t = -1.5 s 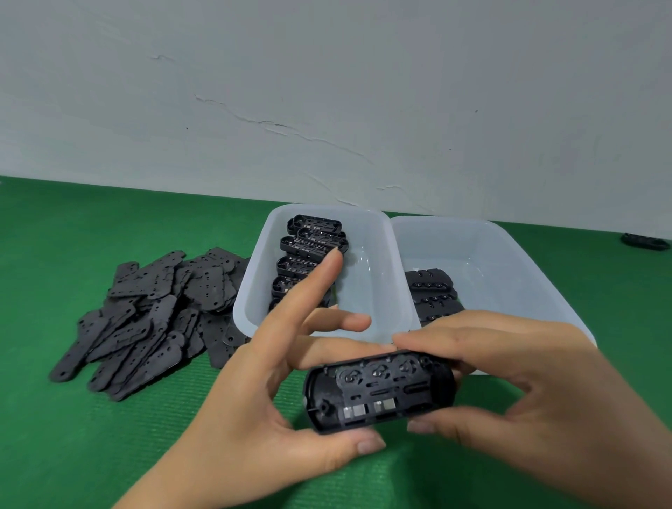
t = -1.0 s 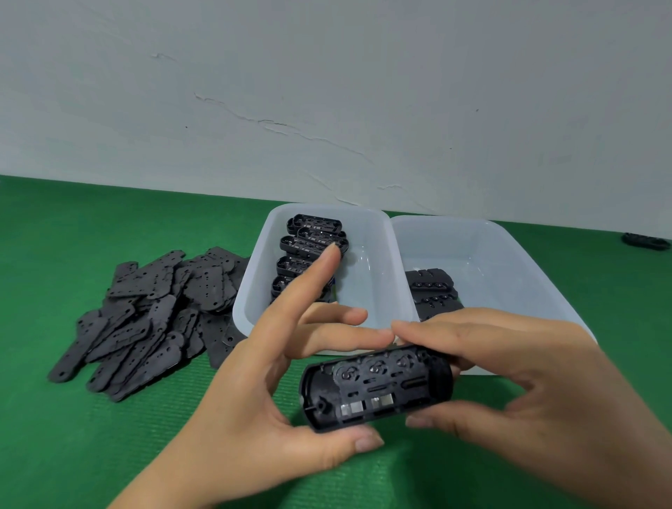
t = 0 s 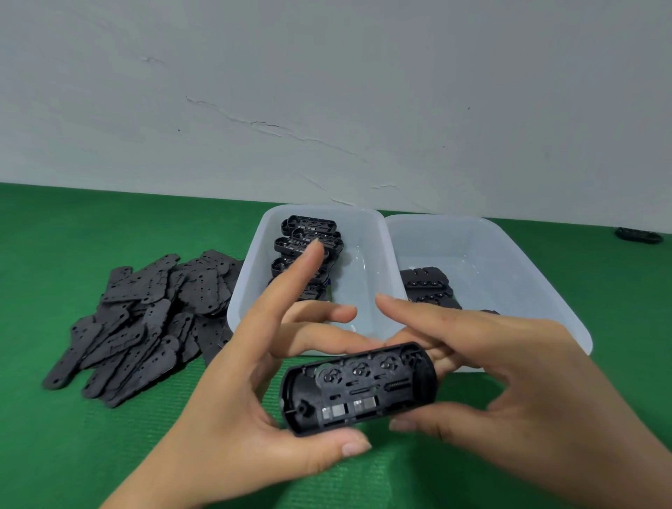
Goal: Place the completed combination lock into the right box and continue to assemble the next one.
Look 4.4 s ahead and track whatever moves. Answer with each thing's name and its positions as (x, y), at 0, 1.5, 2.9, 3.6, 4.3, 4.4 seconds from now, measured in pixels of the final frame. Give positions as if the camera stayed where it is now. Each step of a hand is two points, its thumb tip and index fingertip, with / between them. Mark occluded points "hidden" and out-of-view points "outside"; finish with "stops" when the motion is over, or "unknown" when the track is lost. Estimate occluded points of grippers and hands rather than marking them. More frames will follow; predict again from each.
black combination lock body: (359, 388) (366, 417) (367, 422) stops
flat black lock cover plate: hidden hidden (364, 360) (374, 416) (366, 414) (366, 414)
left hand: (369, 422)/(310, 244) (245, 377)/(226, 329) (363, 389)/(371, 346) (348, 454)/(354, 359) (346, 439)/(351, 360) (346, 439)/(351, 360)
right hand: (395, 451)/(376, 262) (366, 437)/(365, 366) (410, 355)/(401, 329) (398, 411)/(401, 418) (379, 408)/(387, 418) (378, 407)/(387, 418)

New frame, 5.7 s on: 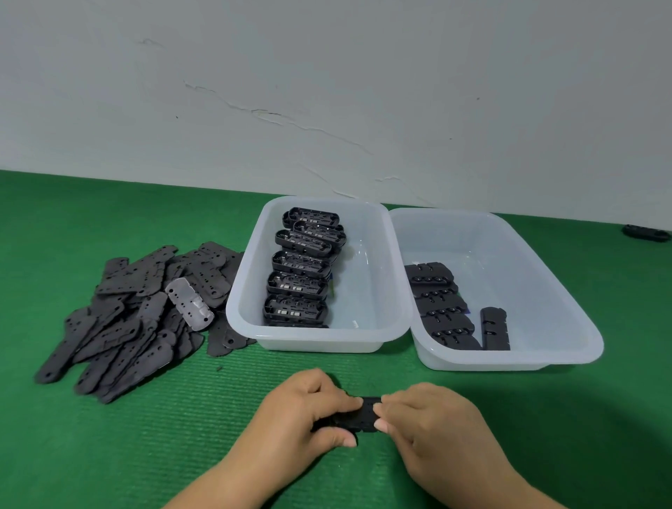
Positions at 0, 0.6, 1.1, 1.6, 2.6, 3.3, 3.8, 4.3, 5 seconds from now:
black combination lock body: (363, 421) (364, 409) (362, 405) (365, 397) (359, 369) (367, 343) (379, 353) (388, 356) (385, 364)
left hand: (360, 446)/(365, 403) (357, 425)/(356, 406) (349, 415)/(342, 413) (353, 416)/(355, 394) (351, 390)/(343, 381) (360, 368)/(369, 316) (378, 374)/(382, 319) (380, 381)/(395, 327) (387, 402)/(386, 341)
right hand: (381, 430)/(384, 426) (372, 413)/(377, 401) (358, 414)/(386, 413) (375, 415)/(379, 398) (371, 377)/(376, 369) (410, 344)/(380, 312) (469, 383)/(423, 317) (497, 407)/(439, 320) (495, 419)/(438, 326)

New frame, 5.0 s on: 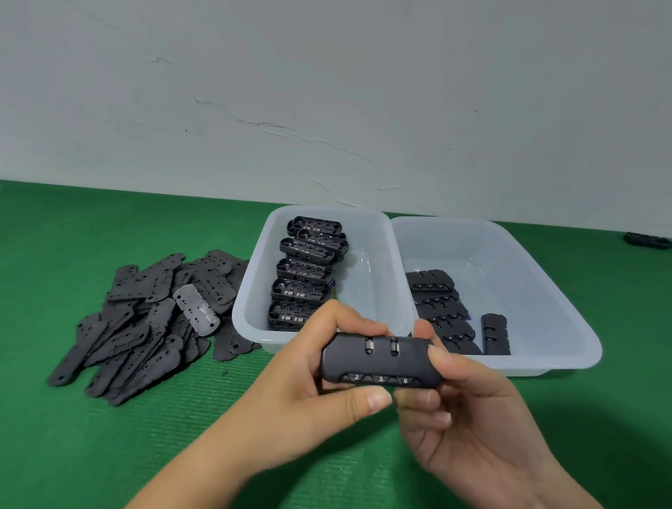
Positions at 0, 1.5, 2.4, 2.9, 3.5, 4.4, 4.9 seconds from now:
left hand: (386, 401)/(385, 343) (387, 411)/(393, 342) (399, 399)/(384, 344) (402, 401)/(383, 346) (400, 387)/(374, 337) (403, 379)/(373, 333) (400, 390)/(377, 333)
right hand: (484, 413)/(433, 328) (517, 439)/(447, 335) (500, 431)/(432, 332) (497, 430)/(426, 332) (476, 393)/(419, 320) (484, 398)/(420, 316) (483, 401)/(425, 322)

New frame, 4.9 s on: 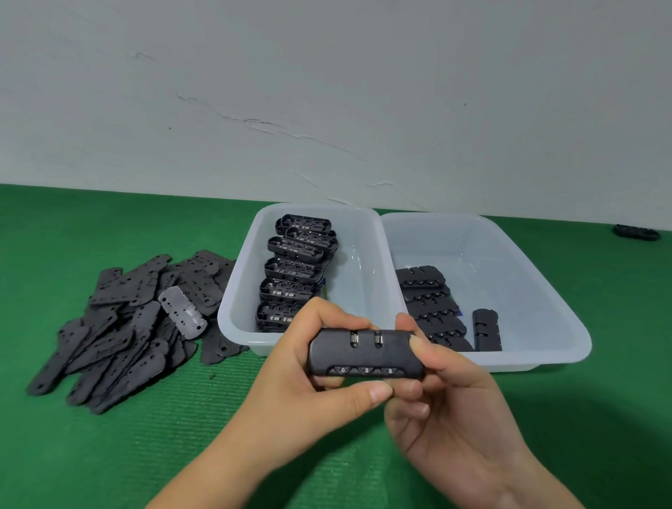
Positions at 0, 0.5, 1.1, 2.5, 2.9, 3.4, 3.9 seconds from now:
black combination lock body: (366, 354) (363, 354) (359, 353) (359, 354) (470, 256) (481, 285) (437, 289)
left hand: (387, 392)/(363, 333) (398, 402)/(360, 336) (398, 398)/(359, 341) (336, 333)/(356, 334) (333, 373)/(324, 396) (328, 370)/(318, 390) (330, 369)/(320, 390)
right hand: (468, 405)/(411, 322) (465, 411)/(405, 323) (454, 406)/(394, 322) (383, 355)/(371, 325) (498, 248)/(508, 232) (497, 265)/(496, 262) (457, 274)/(456, 276)

